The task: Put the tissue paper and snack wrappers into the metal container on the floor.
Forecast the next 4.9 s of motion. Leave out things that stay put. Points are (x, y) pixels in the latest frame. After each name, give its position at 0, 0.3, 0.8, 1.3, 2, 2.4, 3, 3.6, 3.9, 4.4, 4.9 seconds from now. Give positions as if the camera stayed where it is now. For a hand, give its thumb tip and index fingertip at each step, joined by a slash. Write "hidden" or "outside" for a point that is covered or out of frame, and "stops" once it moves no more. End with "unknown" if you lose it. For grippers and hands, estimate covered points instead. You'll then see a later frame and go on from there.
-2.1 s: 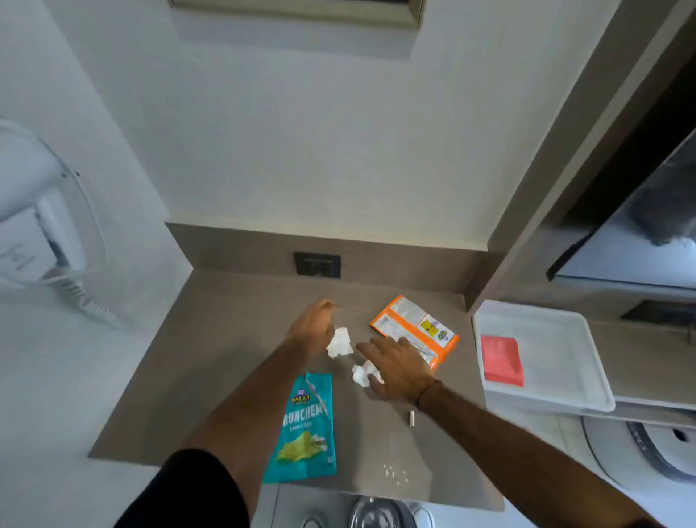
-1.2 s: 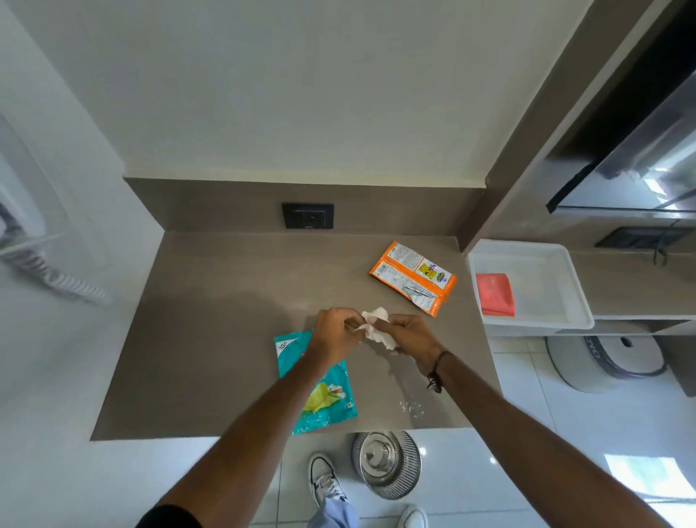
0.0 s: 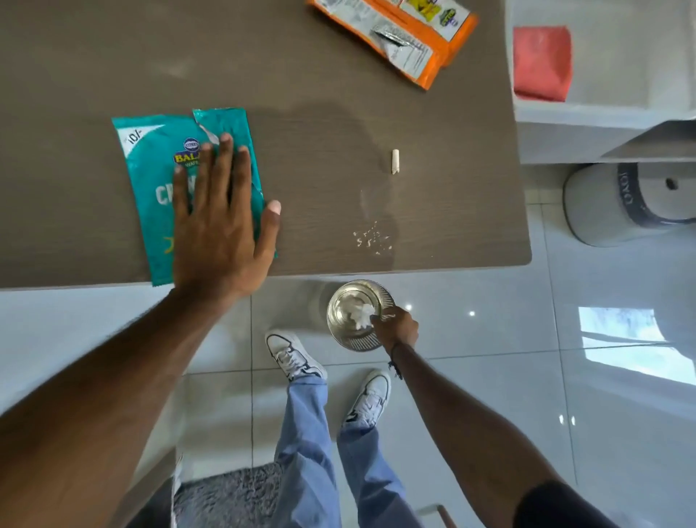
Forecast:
crumpled white tissue: (361, 315) (347, 312) (347, 312) (347, 312) (347, 312) (347, 312) (347, 312) (347, 312) (347, 312) (347, 312) hidden
crumpled white tissue: (365, 316) (350, 316) (350, 316) (350, 316) (350, 316) (350, 316) (350, 316) (350, 316) (350, 316) (350, 316) hidden
teal snack wrapper: (190, 194) (190, 194) (182, 186) (246, 66) outside outside (334, 26) (371, 390) (388, 337) (383, 293) (383, 293)
orange snack wrapper: (397, 27) (397, 27) (397, 27) (397, 27) (393, 23) (381, 56) (353, 133) (364, 344) (374, 333) (392, 314) (417, 287)
left hand: (268, 201)/(232, 150) (273, 201)/(235, 152) (187, 202)/(127, 175) (236, 107)/(223, 94) (374, 21)/(333, 29) outside (327, 100)/(346, 73) (266, 158)/(241, 116) (262, 156)/(235, 113) stops
right hand: (377, 318)/(381, 314) (386, 328)/(376, 330) (242, 199)/(264, 190) (301, 88)/(289, 68) outside outside (411, 40)/(384, 54) (441, 311)/(427, 305) (419, 326)/(415, 316) (402, 320)/(397, 316) (423, 170)/(423, 174)

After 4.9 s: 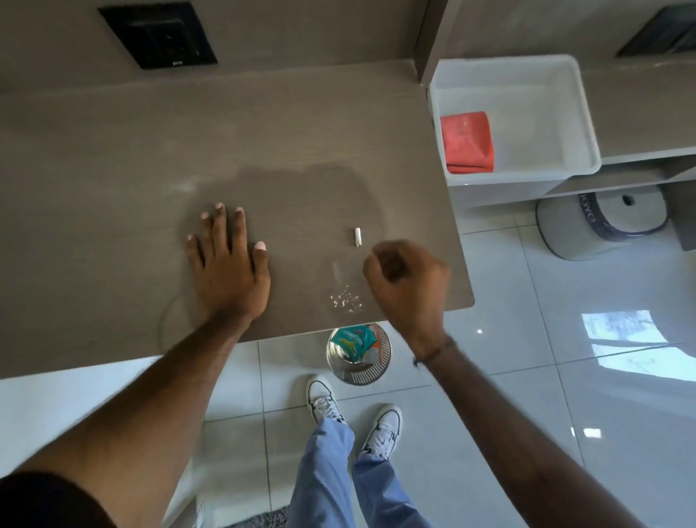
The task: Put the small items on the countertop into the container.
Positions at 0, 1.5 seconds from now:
right hand: (371, 254)/(372, 255) (497, 175)/(495, 192)

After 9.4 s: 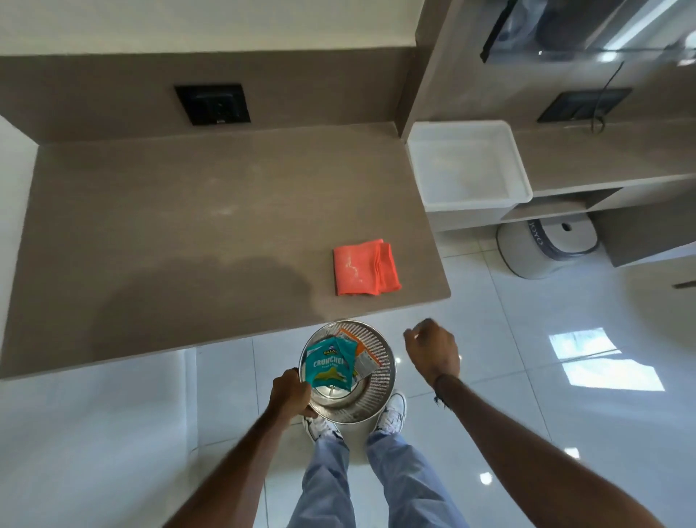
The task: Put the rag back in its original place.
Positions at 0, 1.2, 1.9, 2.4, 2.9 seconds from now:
teal snack wrapper: (331, 363) (350, 373) (350, 378) (350, 378) hidden
orange snack wrapper: (363, 354) (366, 365) (371, 372) (371, 372) hidden
folded red rag: (365, 268) (365, 268) (365, 268) (377, 258) (439, 181)
round metal container: (347, 371) (357, 377) (360, 383) (360, 383) hidden
left hand: (309, 385)/(307, 381) (338, 414)/(337, 395) (333, 333)/(341, 325) (363, 268)/(365, 257) (434, 179)/(438, 175)
right hand: (407, 329)/(412, 334) (387, 380)/(385, 375) (404, 305)/(393, 302) (398, 267)/(403, 255) (465, 180)/(466, 171)

